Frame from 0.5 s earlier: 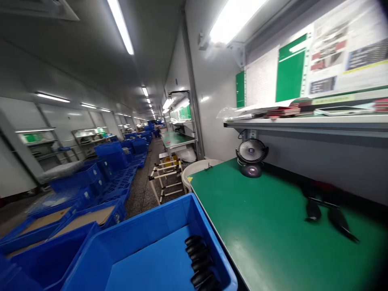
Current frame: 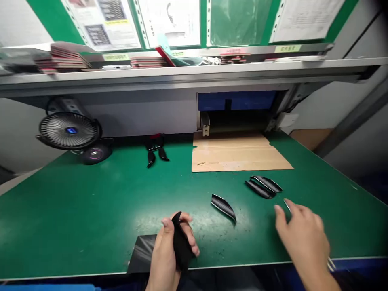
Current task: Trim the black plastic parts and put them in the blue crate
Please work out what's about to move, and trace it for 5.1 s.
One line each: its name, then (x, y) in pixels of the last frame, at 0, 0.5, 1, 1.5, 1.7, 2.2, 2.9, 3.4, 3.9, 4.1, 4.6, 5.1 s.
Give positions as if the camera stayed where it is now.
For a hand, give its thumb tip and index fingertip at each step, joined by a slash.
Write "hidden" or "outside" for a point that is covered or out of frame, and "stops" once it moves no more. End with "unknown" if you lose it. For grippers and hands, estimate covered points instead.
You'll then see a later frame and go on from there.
curved black plastic part: (181, 241) (188, 240) (177, 251) (177, 248) (177, 248) (183, 249) (182, 226) (181, 212) stops
curved black plastic part: (224, 207) (224, 207) (224, 207) (224, 207) (224, 207) (224, 207) (225, 223) (188, 233) (186, 241) (184, 241) (185, 242) (189, 243)
utility knife: (309, 236) (248, 254) (221, 278) (218, 273) (218, 272) (239, 271) (250, 228) (242, 277) (225, 275) (223, 274) (224, 271) (240, 257)
left hand: (169, 214)/(186, 223) (172, 207)/(178, 213) (159, 215)/(171, 225) (158, 215)/(171, 226) (159, 215)/(172, 226) (165, 214)/(175, 223) (191, 191)/(191, 195) (172, 200)/(180, 210) (165, 208)/(178, 220) (163, 211)/(177, 223) (163, 214)/(179, 225) (171, 210)/(180, 219)
right hand: (272, 209)/(277, 203) (241, 267)/(231, 248) (209, 283)/(202, 289) (210, 275)/(200, 265) (212, 275)/(202, 264) (208, 267)/(211, 260) (247, 228)/(239, 223) (229, 273)/(220, 248) (210, 278)/(201, 272) (212, 275)/(204, 273) (217, 272)/(210, 263) (213, 258)/(214, 253)

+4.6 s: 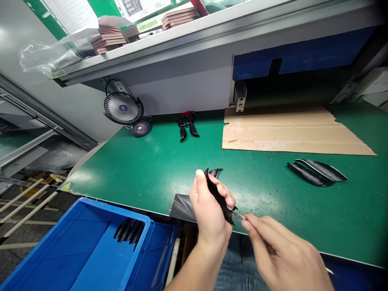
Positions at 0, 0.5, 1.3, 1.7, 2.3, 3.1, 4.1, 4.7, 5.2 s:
curved black plastic part: (219, 200) (223, 201) (207, 167) (203, 175) stops
curved black plastic part: (309, 175) (309, 175) (263, 193) (241, 201) (234, 214) (221, 211) (220, 215) (230, 204) (297, 182)
curved black plastic part: (324, 170) (324, 170) (324, 170) (324, 170) (324, 170) (324, 170) (324, 170) (324, 170) (323, 161)
utility knife: (258, 232) (278, 225) (308, 171) (315, 247) (276, 236) (261, 241) (265, 238) (275, 229) (368, 176)
left hand: (200, 172)/(215, 184) (206, 171)/(215, 179) (219, 159)/(218, 156) (236, 175)/(235, 182) (208, 181)/(222, 207) (194, 183)/(202, 210) (195, 189)/(204, 218) (213, 175)/(224, 193) (263, 190)/(258, 186)
right hand: (251, 231)/(243, 222) (248, 218)/(248, 216) (294, 168)/(289, 164) (277, 231)/(264, 217) (253, 225)/(247, 217) (248, 238)/(236, 224) (251, 233)/(242, 226) (258, 212)/(254, 207) (343, 171)/(351, 167)

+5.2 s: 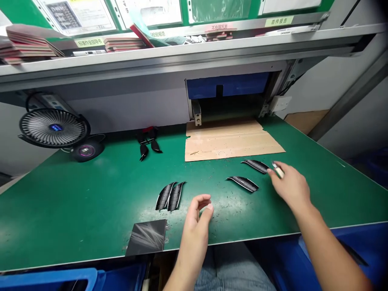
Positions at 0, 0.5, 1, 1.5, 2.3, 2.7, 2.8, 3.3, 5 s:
curved black plastic part: (176, 196) (176, 196) (176, 196) (176, 196) (176, 196) (176, 196) (176, 196) (176, 196) (187, 250)
curved black plastic part: (257, 166) (199, 223) (180, 237) (177, 247) (179, 246) (182, 242) (183, 240) (190, 232) (237, 196)
utility knife: (281, 173) (230, 235) (224, 258) (223, 260) (222, 258) (223, 252) (227, 245) (233, 249) hidden
left hand: (210, 205)/(209, 200) (179, 194)/(184, 208) (143, 214)/(156, 236) (140, 224)/(155, 249) (142, 223)/(154, 252) (145, 220)/(155, 248) (149, 216)/(155, 240) (161, 208)/(162, 225) (167, 262)/(176, 263)
right hand: (268, 172)/(272, 168) (218, 235)/(213, 221) (204, 259)/(195, 239) (202, 261)/(193, 254) (206, 259)/(199, 252) (208, 251)/(202, 243) (210, 253)/(205, 240) (206, 243)/(209, 241) (195, 261)/(188, 236)

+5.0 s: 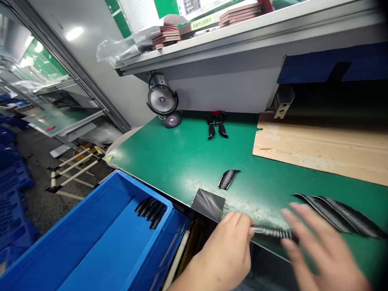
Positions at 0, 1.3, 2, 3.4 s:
curved black plastic part: (272, 233) (210, 222) (216, 216) (251, 201)
curved black plastic part: (227, 179) (227, 179) (227, 179) (238, 173)
left hand: (246, 229)/(253, 235) (181, 181)/(183, 179) (182, 180)/(184, 180) (242, 176)/(244, 181)
right hand: (275, 247)/(270, 221) (209, 227)/(210, 206) (216, 226)/(220, 210) (266, 207)/(259, 201)

